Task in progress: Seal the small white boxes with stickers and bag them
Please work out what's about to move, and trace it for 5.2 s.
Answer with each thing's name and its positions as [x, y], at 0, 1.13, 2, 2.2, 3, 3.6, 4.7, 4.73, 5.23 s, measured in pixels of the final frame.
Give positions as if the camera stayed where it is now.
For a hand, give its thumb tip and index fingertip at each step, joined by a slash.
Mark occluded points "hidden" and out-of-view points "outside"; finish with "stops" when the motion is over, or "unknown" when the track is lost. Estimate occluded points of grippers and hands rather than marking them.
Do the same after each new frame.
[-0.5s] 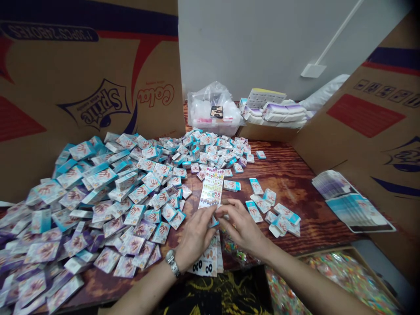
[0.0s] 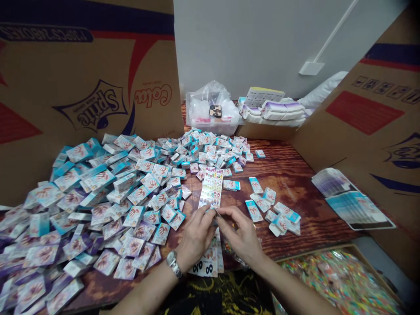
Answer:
small white and blue box: [231, 185] [231, 185] [231, 185] [231, 185] [231, 185] [231, 185] hidden hidden [220, 217]
colorful sticker strip: [210, 200] [207, 220] [205, 237] [217, 227] [211, 223] [232, 208] [254, 216] [255, 215] [234, 205]
left hand: [208, 225]/[217, 211] [173, 202]/[170, 185] [206, 209]/[214, 214] unknown
right hand: [220, 219]/[216, 214] [210, 216]/[207, 194] [221, 259]/[211, 262] [226, 218]/[220, 218] [219, 230]/[211, 226] [235, 205]/[234, 208] [257, 217]/[251, 216] [259, 216]/[253, 214] [243, 212]/[233, 206]

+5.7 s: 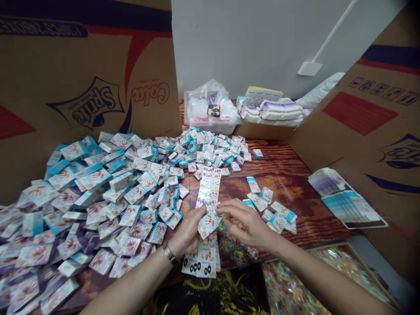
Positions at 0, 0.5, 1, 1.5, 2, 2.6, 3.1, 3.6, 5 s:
small white and blue box: [209, 224] [212, 217] [213, 213] [215, 219] [212, 217] [212, 217] [211, 220] hidden hidden
colorful sticker strip: [208, 198] [208, 198] [208, 198] [208, 198] [208, 198] [208, 198] [208, 198] [204, 219] [203, 222]
left hand: [211, 205]/[217, 214] [213, 227]/[213, 206] [211, 224]/[213, 203] [210, 228]/[217, 213] [210, 225]/[211, 203] [210, 223]/[210, 201] [208, 227]/[208, 205] [173, 196]/[168, 179] [197, 203]/[208, 204]
right hand: [225, 219]/[216, 214] [220, 209]/[220, 207] [224, 218]/[219, 215] [219, 217]/[216, 211] [218, 217]/[212, 213] [218, 216]/[216, 208] [212, 228]/[210, 207] [206, 215]/[204, 191] [218, 268]/[206, 267]

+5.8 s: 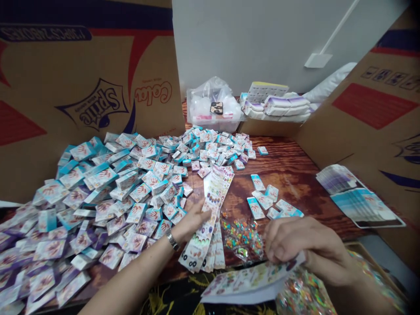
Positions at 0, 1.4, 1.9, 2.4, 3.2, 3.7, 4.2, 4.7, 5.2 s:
small white and blue box: [255, 207] [255, 207] [255, 207] [255, 207] [255, 207] [255, 207] [243, 193] [233, 204] [226, 220]
colorful sticker strip: [253, 282] [213, 220] [212, 236] [221, 227] [226, 233] [274, 209] [279, 219] [263, 229] [261, 226]
stack of colorful sticker strips: [202, 242] [213, 262] [216, 267] stops
left hand: [215, 209]/[216, 196] [210, 217]/[213, 210] [205, 214]/[216, 217] [223, 239]/[225, 229] [222, 227]/[227, 222] [254, 217]/[257, 206] [253, 208]/[252, 204] [232, 203]/[233, 199] [224, 217]/[223, 210]
right hand: [300, 259]/[280, 260] [215, 188]/[215, 192] [222, 272]/[215, 274] [230, 206]/[225, 204] [229, 233]/[224, 227] [271, 202]/[267, 205] [278, 207]/[273, 210] [262, 226]/[261, 230] [262, 226]/[262, 225]

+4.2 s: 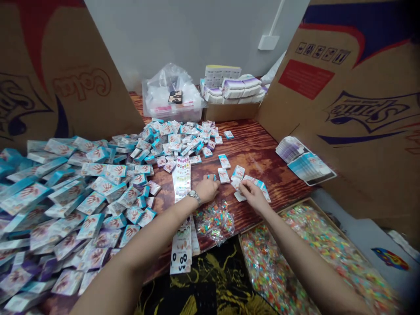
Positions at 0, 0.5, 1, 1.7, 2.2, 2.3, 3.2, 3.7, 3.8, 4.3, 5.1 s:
small white and blue box: [210, 179] [192, 190] [185, 208] [182, 219] [181, 223] [184, 223] [185, 215] [189, 216] [187, 217] [183, 217] [175, 221]
colorful sticker strip: [240, 194] [228, 207] [227, 204] [198, 209] [187, 213] hidden hidden hidden hidden hidden hidden
left hand: [220, 190]/[219, 187] [189, 190]/[192, 186] [182, 206]/[183, 199] [180, 210]/[186, 206] [185, 219]/[189, 211] [191, 228]/[190, 208] [185, 222]/[189, 204] [186, 224]/[192, 208] [185, 224]/[190, 207] [183, 221]/[180, 200] [177, 225]/[168, 203]
right hand: [239, 184]/[237, 188] [229, 205]/[228, 209] [229, 204]/[229, 204] [206, 218]/[196, 221] [196, 217]/[188, 214] [197, 215]/[188, 213] [196, 219]/[188, 212] [193, 214]/[191, 206] [192, 214]/[188, 210] [189, 214]/[182, 210] [182, 227]/[178, 215]

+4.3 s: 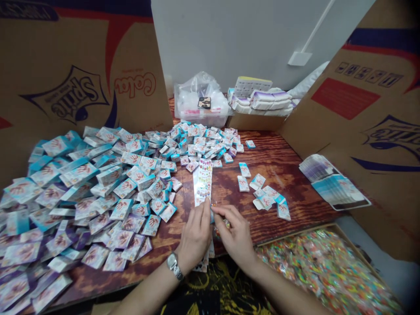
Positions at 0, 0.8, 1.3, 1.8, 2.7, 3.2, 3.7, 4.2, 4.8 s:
colorful sticker strip: [204, 192] [204, 192] [202, 213] [201, 213] [199, 222] [206, 221] [250, 206] [253, 215] [245, 230]
clear packets of colorful small pieces: [229, 235] [229, 235] [229, 235] [229, 235] [229, 235] [229, 235] [229, 235] [232, 214] [240, 221]
left hand: [207, 221]/[210, 200] [201, 224]/[198, 200] [173, 203]/[171, 187] [206, 225]/[210, 226] [208, 225]/[210, 217] [204, 219]/[210, 215] [227, 228]/[231, 214] [232, 235]/[239, 226] [251, 202]/[252, 194]
right hand: [217, 215]/[210, 210] [210, 226]/[206, 214] [202, 213]/[198, 191] [205, 200]/[201, 199] [210, 221]/[200, 216] [210, 224]/[203, 218] [251, 208]/[247, 209] [255, 214]/[254, 217] [245, 228]/[247, 230]

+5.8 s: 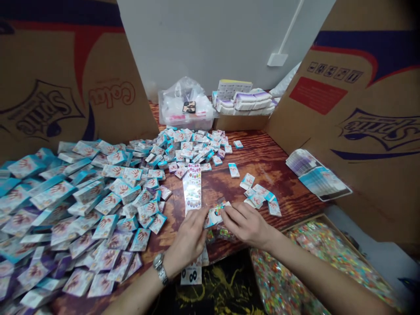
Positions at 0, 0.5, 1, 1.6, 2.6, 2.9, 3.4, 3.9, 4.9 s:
small white and blue box: [213, 216] [210, 217] [210, 216] [207, 218] [203, 217] [202, 217] [203, 219] [202, 222] [202, 224]
colorful sticker strip: [223, 208] [218, 209] [211, 210] hidden hidden hidden hidden hidden hidden
left hand: [203, 228]/[213, 209] [199, 228]/[208, 208] [198, 230]/[208, 207] [200, 230]/[205, 207] [197, 229]/[200, 207] [195, 227]/[197, 206] [194, 228]/[197, 206] [191, 230]/[198, 211] [195, 232]/[196, 213]
right hand: [228, 221]/[218, 217] [224, 221]/[217, 217] [218, 220]/[209, 217] [215, 222]/[209, 215] [206, 217]/[199, 214] [206, 222]/[199, 214] [206, 223]/[202, 214] [204, 223]/[202, 217] [204, 224]/[205, 214]

